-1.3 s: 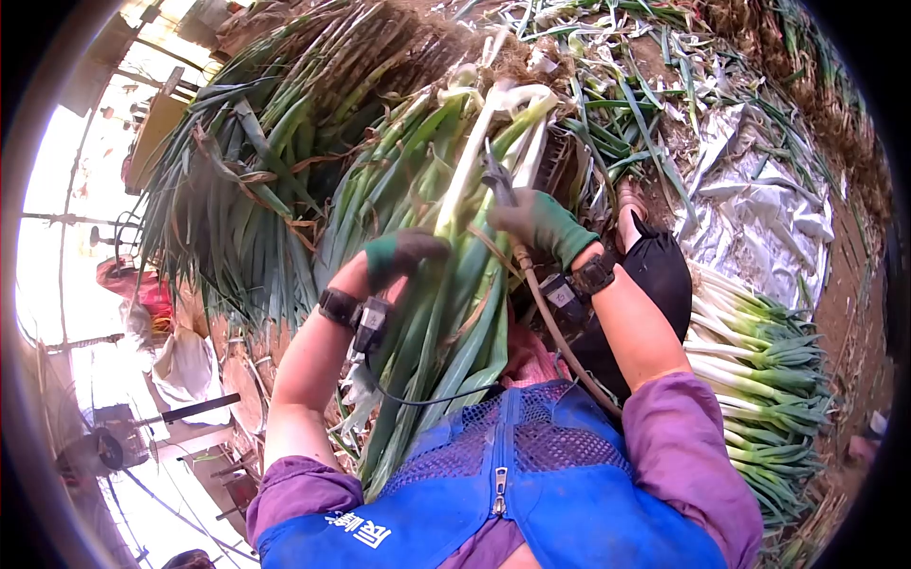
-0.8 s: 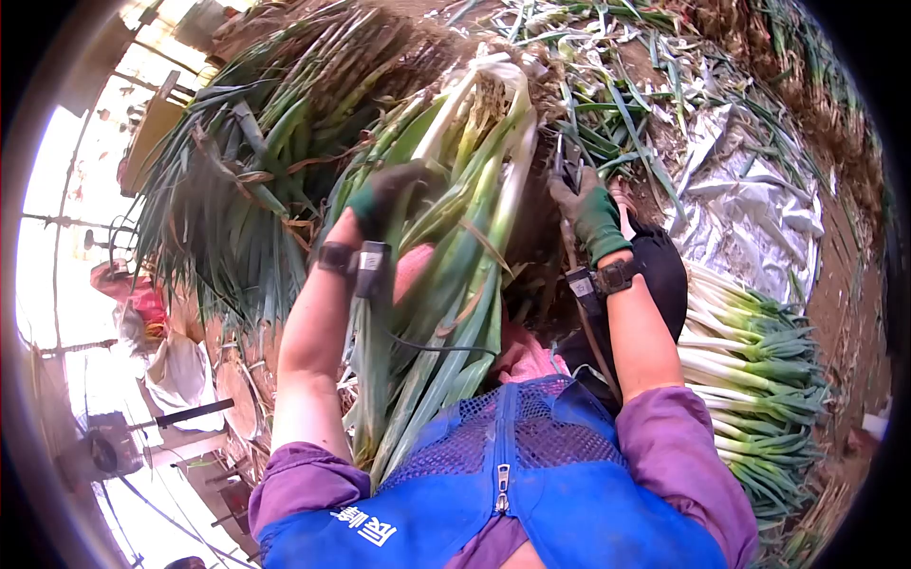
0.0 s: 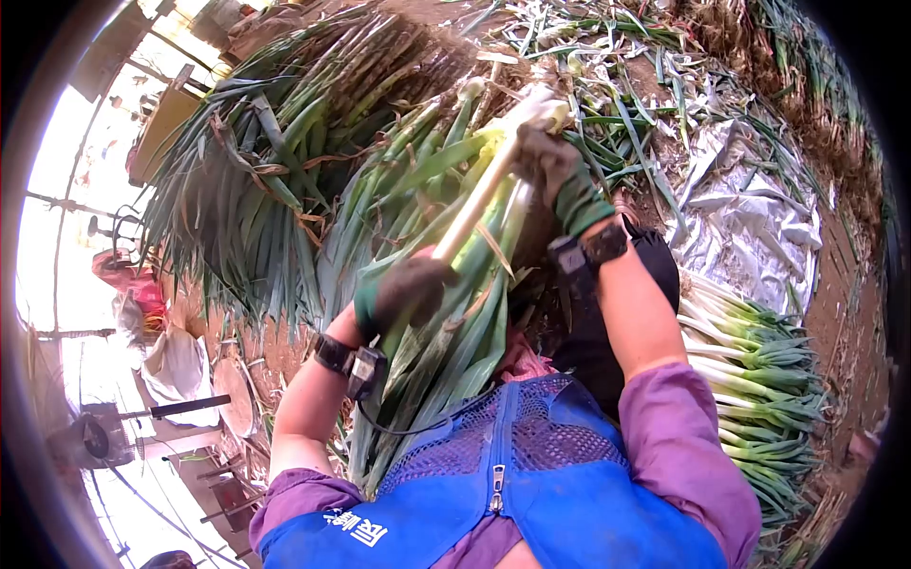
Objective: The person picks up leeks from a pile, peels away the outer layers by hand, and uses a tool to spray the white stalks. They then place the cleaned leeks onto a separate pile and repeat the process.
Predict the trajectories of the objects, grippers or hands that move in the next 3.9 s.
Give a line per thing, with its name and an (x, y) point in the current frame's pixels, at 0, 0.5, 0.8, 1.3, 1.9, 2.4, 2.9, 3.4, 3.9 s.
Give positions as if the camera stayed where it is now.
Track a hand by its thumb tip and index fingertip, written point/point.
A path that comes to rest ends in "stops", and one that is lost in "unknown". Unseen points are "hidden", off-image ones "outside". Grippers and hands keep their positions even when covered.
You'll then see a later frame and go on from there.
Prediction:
single long leek: (443, 256) (403, 256) (365, 147) (778, 153) (781, 272) hidden hidden hidden hidden
bunch of leeks: (491, 282) (491, 282) (491, 282) (491, 282) (487, 227) (489, 227) (480, 226) (477, 227) (488, 207)
left hand: (445, 268)/(457, 283) (409, 274)/(426, 263) (385, 175)/(370, 127) (503, 177)/(482, 126) (499, 247)/(481, 212) (498, 220)/(487, 220) (455, 195)/(458, 212) (483, 224)/(481, 215) (478, 233)/(472, 202)
right hand: (525, 140)/(517, 139) (556, 29)/(537, 21) outside unknown

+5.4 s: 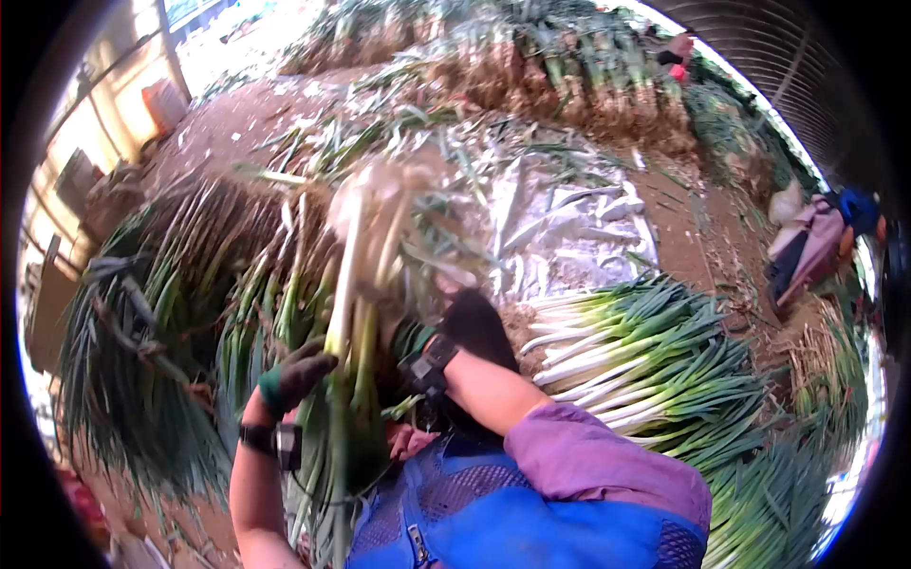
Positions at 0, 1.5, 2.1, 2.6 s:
bunch of leeks: (350, 356) (331, 377) (293, 396) (335, 401)
left hand: (324, 368)/(337, 353) (346, 396)/(325, 362) (314, 406)/(290, 389) (355, 408)/(324, 396)
right hand: (359, 283)/(343, 288) (393, 168)/(394, 155) (478, 84)/(464, 88) (368, 301)/(367, 275)

